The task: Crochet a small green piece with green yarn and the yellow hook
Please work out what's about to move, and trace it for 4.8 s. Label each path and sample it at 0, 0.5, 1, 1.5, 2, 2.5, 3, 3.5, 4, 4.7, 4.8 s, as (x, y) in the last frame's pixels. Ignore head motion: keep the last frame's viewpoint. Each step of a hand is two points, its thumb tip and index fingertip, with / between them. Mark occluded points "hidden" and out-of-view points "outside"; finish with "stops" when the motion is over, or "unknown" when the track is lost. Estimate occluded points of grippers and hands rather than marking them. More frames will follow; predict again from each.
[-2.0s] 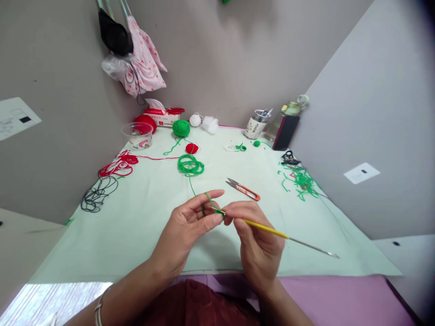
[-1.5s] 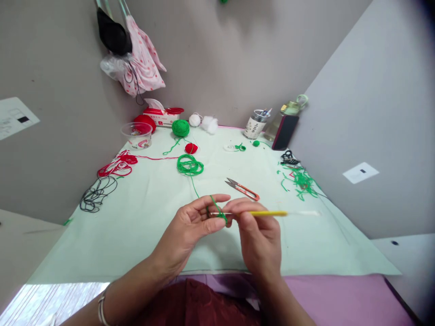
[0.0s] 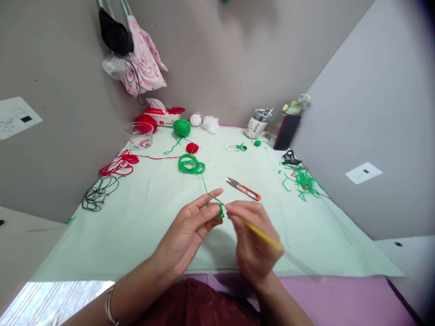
yellow-handled crochet hook: (262, 235) (263, 217) (276, 212) (261, 258) (267, 221) (273, 214) (268, 205) (267, 263) (235, 263) (279, 218) (268, 216)
left hand: (222, 203)/(221, 188) (228, 213)/(223, 190) (224, 213)/(223, 193) (224, 217)/(221, 193) (225, 213)/(223, 192) (224, 207)/(224, 195) (222, 211)/(223, 196) (221, 211)/(221, 193) (224, 210)/(222, 190) (222, 207)/(224, 196) (225, 211)/(225, 196)
right hand: (234, 211)/(226, 206) (237, 208)/(228, 208) (251, 209)/(237, 211) (232, 230)/(218, 225) (240, 212)/(229, 214) (242, 209)/(232, 209) (245, 204)/(233, 208) (233, 232)/(221, 228) (228, 225)/(214, 218) (246, 211)/(234, 210) (243, 208)/(232, 210)

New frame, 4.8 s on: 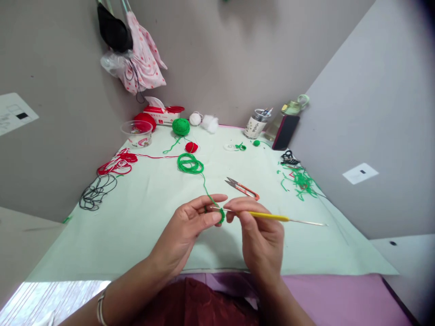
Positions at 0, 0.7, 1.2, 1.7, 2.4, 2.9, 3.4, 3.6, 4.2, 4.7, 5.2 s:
yellow-handled crochet hook: (268, 216) (283, 228) (242, 268) (269, 224) (269, 212) (273, 259) (276, 256) (273, 246) (267, 231) (272, 223) (273, 208)
left hand: (225, 211)/(226, 196) (224, 213)/(226, 198) (224, 212)/(219, 187) (229, 213)/(225, 190) (223, 211)/(225, 197) (222, 211)/(221, 197) (225, 213)/(220, 191) (224, 215)/(220, 193) (229, 215)/(226, 193) (226, 211)/(226, 197) (222, 214)/(224, 198)
right hand: (244, 208)/(232, 210) (249, 218)/(236, 219) (229, 228)/(213, 221) (234, 214)/(223, 212) (245, 208)/(233, 210) (238, 232)/(224, 228) (240, 229)/(225, 226) (238, 228)/(223, 224) (239, 215)/(226, 215) (244, 212)/(234, 213) (251, 208)/(238, 212)

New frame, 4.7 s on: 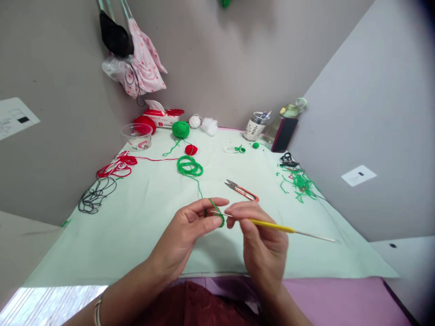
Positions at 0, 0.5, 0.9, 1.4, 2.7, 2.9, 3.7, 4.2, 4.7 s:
yellow-handled crochet hook: (271, 225) (271, 210) (277, 256) (247, 268) (269, 211) (280, 226) (280, 222) (280, 225) (274, 261)
left hand: (226, 214)/(226, 200) (221, 217)/(223, 201) (219, 213)/(222, 201) (224, 216)/(226, 199) (223, 218)/(224, 203) (222, 216)/(225, 204) (225, 220)/(225, 201) stops
right hand: (243, 215)/(233, 216) (250, 211)/(237, 215) (239, 232)/(226, 230) (231, 228)/(217, 224) (251, 211)/(237, 214) (249, 221)/(236, 222) (254, 218)/(241, 219) (252, 220)/(240, 222) (235, 234)/(221, 230)

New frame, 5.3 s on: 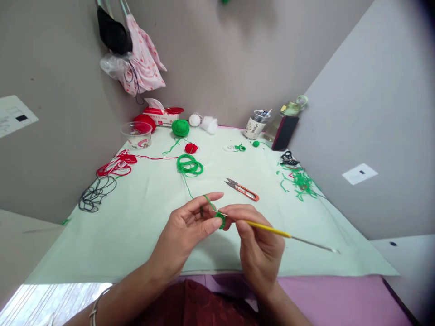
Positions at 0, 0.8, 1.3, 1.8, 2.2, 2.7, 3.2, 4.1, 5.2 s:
yellow-handled crochet hook: (268, 229) (258, 214) (258, 206) (262, 209) (277, 216) (258, 256) (246, 253) (236, 169) (225, 204)
small green crochet piece: (222, 220) (219, 212) (214, 219) (221, 218) (219, 222) (219, 220) (219, 210) (214, 178) (210, 185)
left hand: (227, 218)/(224, 195) (227, 215)/(222, 192) (220, 213)/(226, 198) (224, 215)/(223, 195) (221, 213)/(224, 199) (224, 212)/(225, 196) (225, 210)/(224, 193) (219, 170)/(211, 175) (219, 183)/(216, 186)
right hand: (235, 218)/(222, 216) (233, 209)/(224, 207) (244, 205)/(232, 209) (245, 206)/(233, 209) (253, 214)/(239, 217) (232, 226)/(219, 220) (228, 220)/(218, 215) (206, 184)/(212, 180) (219, 169)/(225, 186)

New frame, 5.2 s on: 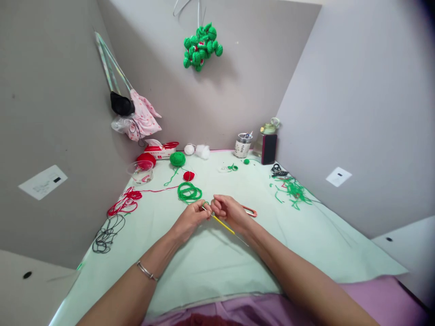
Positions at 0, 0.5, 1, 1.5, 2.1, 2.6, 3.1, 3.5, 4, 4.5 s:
yellow-handled crochet hook: (224, 225) (222, 225) (219, 223) (212, 221) (213, 226) (217, 223) (222, 227) (220, 228) (220, 227) (221, 225)
small green crochet piece: (208, 209) (208, 212) (206, 208) (199, 208) (206, 206) (203, 206) (208, 209) stops
left hand: (215, 206)/(213, 209) (214, 210)/(214, 211) (214, 208)/(213, 203) (205, 208)/(200, 209) (203, 204)/(205, 202) (203, 202)/(204, 198) (205, 203)/(205, 199) (203, 201)/(203, 197) (210, 206)/(205, 208) (207, 205)/(208, 203)
right hand: (212, 195)/(220, 209) (211, 198)/(223, 209) (207, 197)/(204, 198) (215, 192)/(213, 198) (208, 201)/(206, 207) (206, 208)/(204, 211) (209, 205)/(207, 208) (209, 207)/(208, 209) stops

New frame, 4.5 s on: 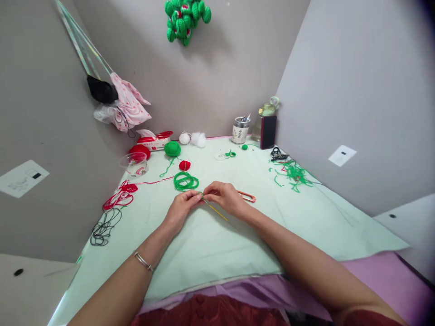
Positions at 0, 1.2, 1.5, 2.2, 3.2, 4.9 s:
yellow-handled crochet hook: (217, 212) (209, 222) (204, 224) (197, 227) (202, 219) (221, 202)
small green crochet piece: (203, 197) (201, 197) (202, 197) (199, 199) (194, 195) (192, 205)
red thread snips: (246, 197) (246, 197) (246, 197) (246, 197) (214, 197) (220, 182)
left hand: (202, 193)/(204, 192) (200, 190)/(201, 186) (199, 189)/(201, 184) (201, 190)/(202, 187) (188, 183)/(191, 181) (208, 208)/(201, 201)
right hand: (206, 197)/(203, 198) (204, 197)/(205, 199) (208, 196)/(208, 198) (210, 197)/(209, 199) (213, 190)/(209, 200) (199, 205)/(197, 204)

